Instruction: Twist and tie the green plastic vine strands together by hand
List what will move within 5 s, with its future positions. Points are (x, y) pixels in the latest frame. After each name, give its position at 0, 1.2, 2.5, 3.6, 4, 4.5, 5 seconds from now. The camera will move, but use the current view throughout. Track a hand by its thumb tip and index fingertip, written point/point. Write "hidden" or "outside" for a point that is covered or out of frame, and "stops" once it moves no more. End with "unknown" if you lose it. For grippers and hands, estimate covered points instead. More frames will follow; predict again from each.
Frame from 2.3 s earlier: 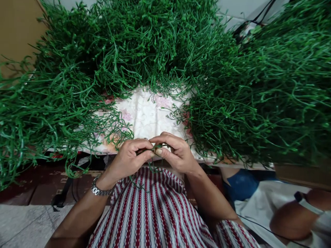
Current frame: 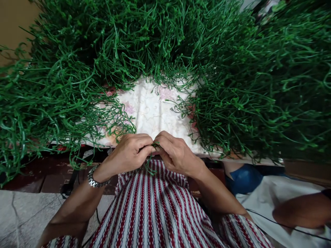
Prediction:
small bunch of green plastic vine strands: (154, 149) (157, 143) (165, 147) (152, 129) (156, 126) (162, 125) (165, 129)
left hand: (151, 145)/(145, 154) (155, 137)/(147, 145) (160, 140)/(156, 149) (147, 103)/(152, 115) (159, 108)/(162, 118) (146, 114)/(155, 120) (156, 136)/(155, 130)
right hand: (158, 148)/(157, 150) (159, 136)/(157, 140) (160, 151)/(158, 154) (147, 128)/(143, 121) (149, 126)/(144, 112) (159, 122)/(158, 124) (159, 125)/(159, 129)

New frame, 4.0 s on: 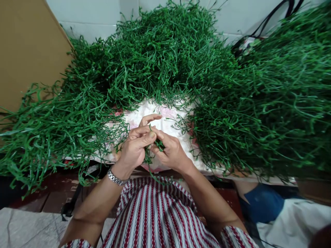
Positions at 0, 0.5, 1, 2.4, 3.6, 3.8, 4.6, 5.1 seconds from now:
small bunch of green plastic vine strands: (156, 145) (161, 144) (163, 146) (152, 155) (154, 158) (153, 159) (154, 165) (157, 165)
left hand: (157, 131)/(160, 138) (146, 136)/(154, 140) (156, 153)/(155, 148) (143, 148)/(144, 151) (149, 156)/(148, 156) (148, 159)/(146, 164) (152, 166)/(149, 172) (147, 161)/(147, 169)
right hand: (150, 144)/(145, 132) (158, 140)/(158, 142) (158, 143)/(159, 146) (150, 156)/(148, 151) (150, 161)/(151, 158) (149, 166)/(149, 162) (149, 172)/(154, 171) (158, 165)/(157, 169)

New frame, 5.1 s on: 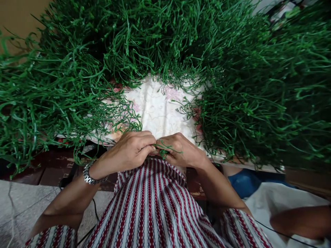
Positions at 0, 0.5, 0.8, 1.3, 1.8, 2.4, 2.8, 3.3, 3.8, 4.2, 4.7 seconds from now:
small bunch of green plastic vine strands: (161, 149) (164, 165) (168, 182) (164, 138) (164, 142) (162, 147) (164, 156) (165, 165) (164, 140) stops
left hand: (152, 145)/(151, 152) (151, 161)/(148, 172) (153, 173)/(148, 185) (157, 135)/(158, 132) (158, 138)/(158, 141) (155, 141)/(154, 146) (157, 152)/(153, 159) (151, 163)/(145, 169) (154, 134)/(149, 139) (155, 135)/(152, 137) (155, 138)/(151, 135)
right hand: (162, 149)/(160, 153) (158, 168)/(169, 169) (165, 183)/(177, 185) (159, 133)/(152, 137) (157, 144)/(157, 146) (156, 149)/(159, 151) (156, 161)/(167, 163) (164, 165)/(171, 169) (157, 139)/(153, 135) (154, 144)/(154, 143) (154, 142)/(152, 139)

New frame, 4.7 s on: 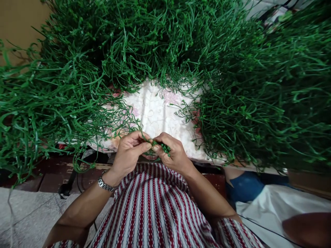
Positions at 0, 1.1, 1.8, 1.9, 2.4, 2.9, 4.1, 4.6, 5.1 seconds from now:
small bunch of green plastic vine strands: (161, 147) (158, 147) (158, 151) (158, 152) (162, 164) (168, 195) (162, 142) (163, 143) (187, 166)
left hand: (153, 144)/(149, 140) (150, 144)/(151, 145) (153, 152)/(151, 147) (154, 154)/(151, 149) (151, 161)/(143, 168) (144, 182)/(140, 192) (149, 126)/(145, 138) (155, 130)/(153, 139) (134, 111)/(134, 118)
right hand: (153, 148)/(151, 144) (152, 149)/(154, 150) (152, 154)/(154, 154) (153, 153)/(155, 155) (161, 163)/(159, 167) (169, 186)/(167, 195) (161, 141)/(152, 136) (153, 145)/(159, 151) (174, 165)/(173, 171)

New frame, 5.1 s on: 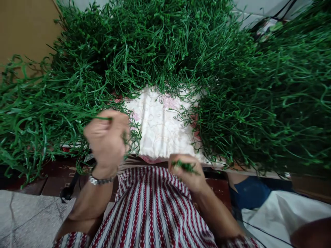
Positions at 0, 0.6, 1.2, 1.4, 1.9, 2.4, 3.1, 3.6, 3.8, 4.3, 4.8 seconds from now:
small bunch of green plastic vine strands: (184, 166) (193, 150) (202, 144) (200, 143) (185, 140) (183, 142) (176, 147) (177, 150) (176, 160) (186, 154) (183, 152)
left hand: (133, 115)/(133, 122) (168, 105)/(171, 114) (165, 103)/(157, 88) (151, 114)/(146, 105) (172, 139)/(176, 133) (171, 139)/(171, 144) (171, 139)/(169, 138) (163, 146)/(165, 150) (163, 155)/(161, 160) (164, 153)/(163, 155) (179, 139)/(178, 136)
right hand: (171, 165)/(171, 172) (179, 146)/(175, 147) (187, 144)/(183, 138) (185, 145)/(183, 134) (174, 142)/(175, 126) (175, 140)/(170, 135) (167, 148)/(165, 130) (168, 145)/(165, 147) (165, 154)/(164, 158) (183, 139)/(174, 143) (193, 139)/(171, 128)

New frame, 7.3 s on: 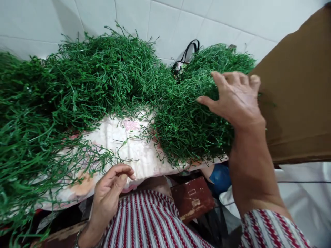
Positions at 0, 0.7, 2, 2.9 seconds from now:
long branched green plastic vine strand: hidden (97, 159) (99, 155) (57, 162)
left hand: (124, 173)/(128, 168) (93, 181)/(97, 175) (114, 194)/(121, 182) (32, 167)/(22, 170)
right hand: (196, 98)/(209, 76) (136, 158)/(130, 156) (115, 145)/(122, 148) (111, 168)/(110, 162)

